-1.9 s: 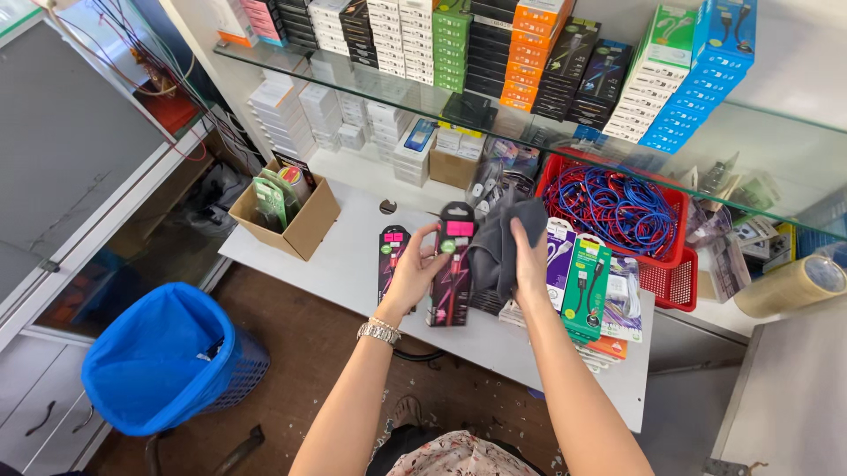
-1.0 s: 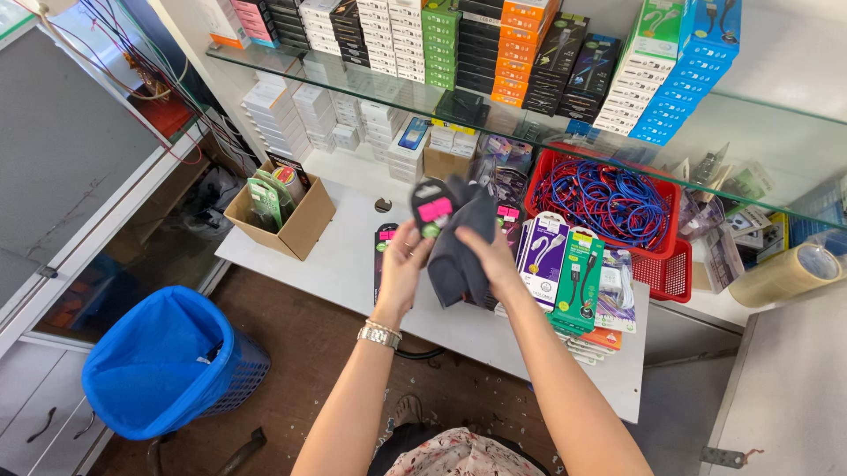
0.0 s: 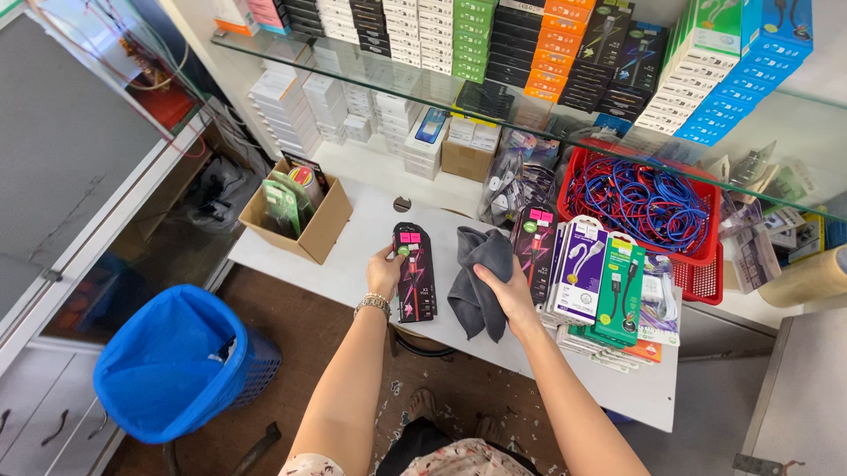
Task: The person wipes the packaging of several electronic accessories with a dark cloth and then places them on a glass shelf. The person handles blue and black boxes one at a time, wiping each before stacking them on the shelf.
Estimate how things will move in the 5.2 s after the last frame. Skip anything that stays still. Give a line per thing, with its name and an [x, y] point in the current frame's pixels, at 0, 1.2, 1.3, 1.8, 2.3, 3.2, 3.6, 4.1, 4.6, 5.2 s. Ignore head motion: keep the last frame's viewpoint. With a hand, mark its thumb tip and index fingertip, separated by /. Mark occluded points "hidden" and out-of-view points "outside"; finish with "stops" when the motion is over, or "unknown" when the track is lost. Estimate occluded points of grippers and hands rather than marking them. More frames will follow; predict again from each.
dark grey cloth: [479, 279] [553, 283] [544, 275] [557, 264] [529, 246] [511, 282] [443, 297] [446, 283] [583, 283] [538, 275]
black and pink cable box: [414, 274] [469, 306] [469, 306] [469, 306] [469, 306] [469, 306] hidden hidden hidden hidden
black and pink cable box: [533, 249] [543, 239] [531, 234] [501, 251] [514, 268] [435, 246] [416, 263] [413, 255] [438, 283] [438, 283]
black and pink cable box: hidden hidden hidden hidden hidden [538, 251] [538, 251] [538, 251] [541, 257] [520, 235]
left hand: [403, 256]/[395, 243] [521, 254]/[521, 241] [508, 242]/[516, 237] [494, 244]/[490, 228] [489, 272]/[500, 237] [401, 222]/[394, 212] [408, 254]/[387, 241] [406, 253]/[393, 238] [536, 271]/[509, 252] [504, 243]/[510, 238]
right hand: [477, 268]/[491, 252] [544, 273]/[585, 245] [530, 263]/[577, 228] [552, 252]/[567, 229] [530, 233]/[548, 209] [505, 264]/[519, 237] [447, 274]/[440, 269] [451, 264]/[448, 259] [599, 265]/[604, 258] [520, 272]/[566, 228]

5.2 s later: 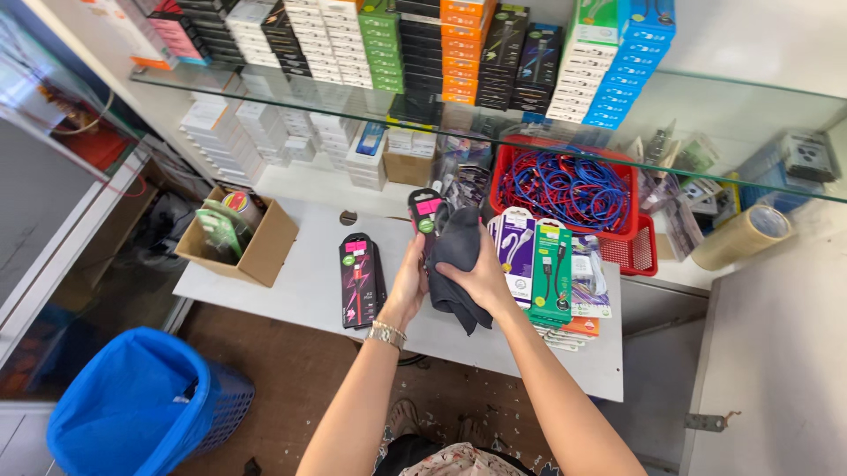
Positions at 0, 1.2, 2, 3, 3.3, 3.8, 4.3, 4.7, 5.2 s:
dark grey cloth: [457, 267] [452, 245] [431, 276] [499, 257] [527, 271] [456, 267] [441, 232] [438, 227] [429, 234]
black and pink cable box: [427, 231] [426, 265] [356, 253] [357, 275] stops
black and pink cable box: hidden hidden [458, 246] [458, 246] [471, 254] [419, 231] [397, 247] [387, 250] [398, 266]
left hand: [426, 241]/[434, 236] [422, 283]/[423, 255] [349, 242]/[335, 231] [458, 260]/[441, 249] [466, 276]/[452, 264] [421, 246]/[427, 231] [403, 262]/[395, 242] [385, 268]/[374, 248] [406, 273]/[398, 249]
right hand: [439, 267]/[478, 220] [448, 227]/[466, 203] [429, 260]/[433, 251] [509, 239]/[514, 232] [540, 250]/[545, 244] [444, 268]/[473, 225] [446, 210]/[450, 192] [442, 209]/[459, 191] [422, 233]/[441, 197]

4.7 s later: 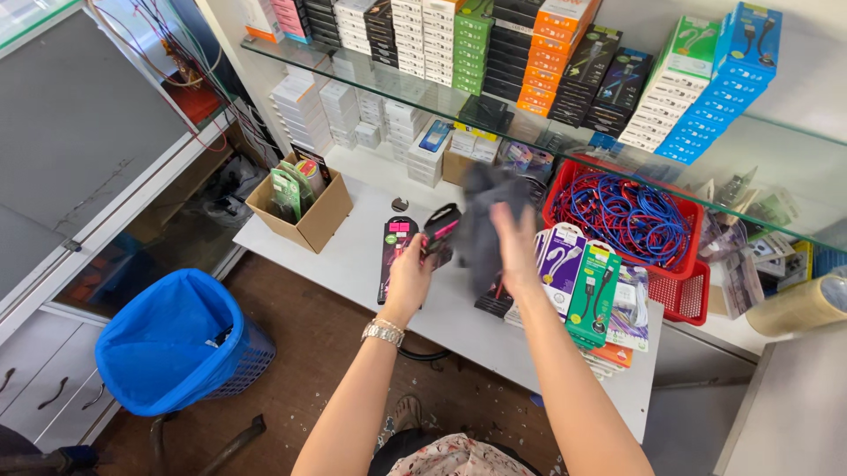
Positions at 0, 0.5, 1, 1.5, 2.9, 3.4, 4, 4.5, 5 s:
dark grey cloth: [487, 227] [477, 232] [450, 274] [459, 263] [483, 253] [496, 238] [481, 255] [438, 263] [541, 269]
black and pink cable box: [441, 233] [448, 249] [399, 257] [394, 244] [399, 256] [399, 256] [399, 256] hidden hidden
black and pink cable box: [496, 294] [496, 294] [496, 294] [496, 294] [465, 238] [469, 265] [438, 249] [387, 252] [398, 253]
black and pink cable box: hidden hidden hidden hidden hidden hidden [501, 248] [501, 248] [510, 269]
left hand: [428, 257]/[422, 237] [447, 266]/[444, 242] [392, 252]/[382, 237] [400, 242]/[388, 224] [455, 243]/[463, 235] [469, 266]/[468, 241] [431, 248]/[431, 231] [379, 237]/[365, 223] [507, 276]/[489, 266]
right hand: [495, 209]/[513, 197] [471, 229]/[496, 199] [448, 258]/[451, 253] [461, 245]/[465, 244] [468, 261]/[493, 222] [491, 231]/[513, 210] [479, 244]/[486, 233] [433, 247]/[440, 239] [541, 250]/[548, 244]

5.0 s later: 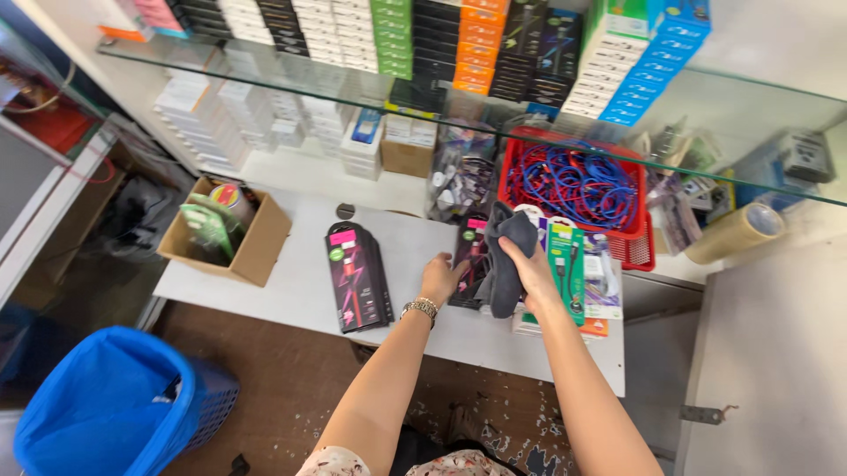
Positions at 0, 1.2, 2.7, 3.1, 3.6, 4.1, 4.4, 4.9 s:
dark grey cloth: [506, 258] [477, 239] [417, 258] [485, 236] [541, 251] [514, 234] [455, 258] [478, 272]
black and pink cable box: [471, 259] [424, 239] [347, 267] stops
black and pink cable box: hidden hidden [453, 258] [453, 258] [484, 251] [489, 232] [442, 213] [424, 247]
left hand: [468, 264]/[448, 256] [419, 244]/[420, 228] [333, 258]/[308, 238] [424, 243]/[411, 225] [478, 275]/[454, 267] [475, 259]/[461, 231] [408, 215]/[423, 203] [408, 232]/[405, 215]
right hand: [503, 240]/[507, 230] [469, 221]/[484, 195] [408, 236]/[414, 223] [484, 216]/[488, 209] [543, 230]/[543, 224] [512, 215]/[522, 199] [442, 252]/[473, 206] [469, 257]/[487, 228]

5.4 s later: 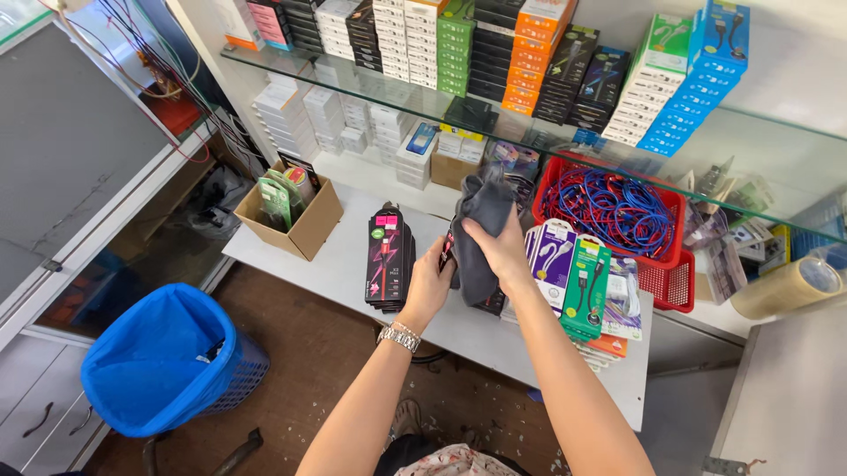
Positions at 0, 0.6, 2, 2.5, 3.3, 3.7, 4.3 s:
dark grey cloth: [480, 235] [436, 263] [546, 251] [561, 263] [496, 244] [490, 239] [491, 262]
black and pink cable box: [447, 250] [380, 248] stops
black and pink cable box: hidden [484, 249] [497, 265] [503, 261] [469, 209] [462, 248] [454, 219]
left hand: [456, 256]/[451, 244] [373, 232]/[359, 214] [488, 257]/[487, 256] [517, 279]/[503, 267] [469, 225]/[471, 213] [460, 261]/[462, 237] [455, 229]/[455, 209]
right hand: [474, 215]/[492, 192] [434, 238]/[433, 237] [550, 228]/[550, 226] [571, 239]/[570, 236] [483, 246]/[510, 216] [486, 227]/[506, 201] [489, 238]/[489, 228]

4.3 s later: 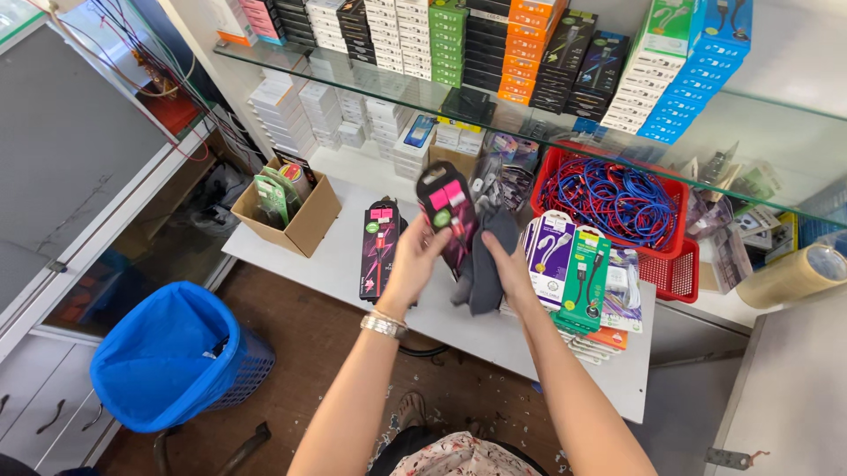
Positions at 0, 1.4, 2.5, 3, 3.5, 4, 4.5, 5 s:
dark grey cloth: [490, 262] [546, 250] [521, 229] [477, 280] [449, 286] stops
black and pink cable box: [450, 219] [389, 236] [389, 236] [389, 236] hidden hidden hidden hidden
black and pink cable box: hidden [501, 270] [487, 233] [415, 199] [384, 233] hidden hidden hidden
stack of black and pink cable boxes: hidden hidden hidden hidden hidden [373, 223] [375, 224] [382, 201]
left hand: [452, 230]/[451, 210] [493, 269]/[477, 267] [469, 264]/[474, 234] [414, 219]/[403, 193] [372, 234]/[347, 222] [373, 227]/[371, 230] [376, 261]/[348, 211] [381, 249]/[365, 206]
right hand: [487, 237]/[487, 228] [543, 231]/[555, 221] [517, 207]/[523, 199] [468, 260]/[478, 250] [396, 238]/[402, 241] [378, 239]/[378, 236] [385, 257]/[388, 215] [393, 242]/[402, 205]

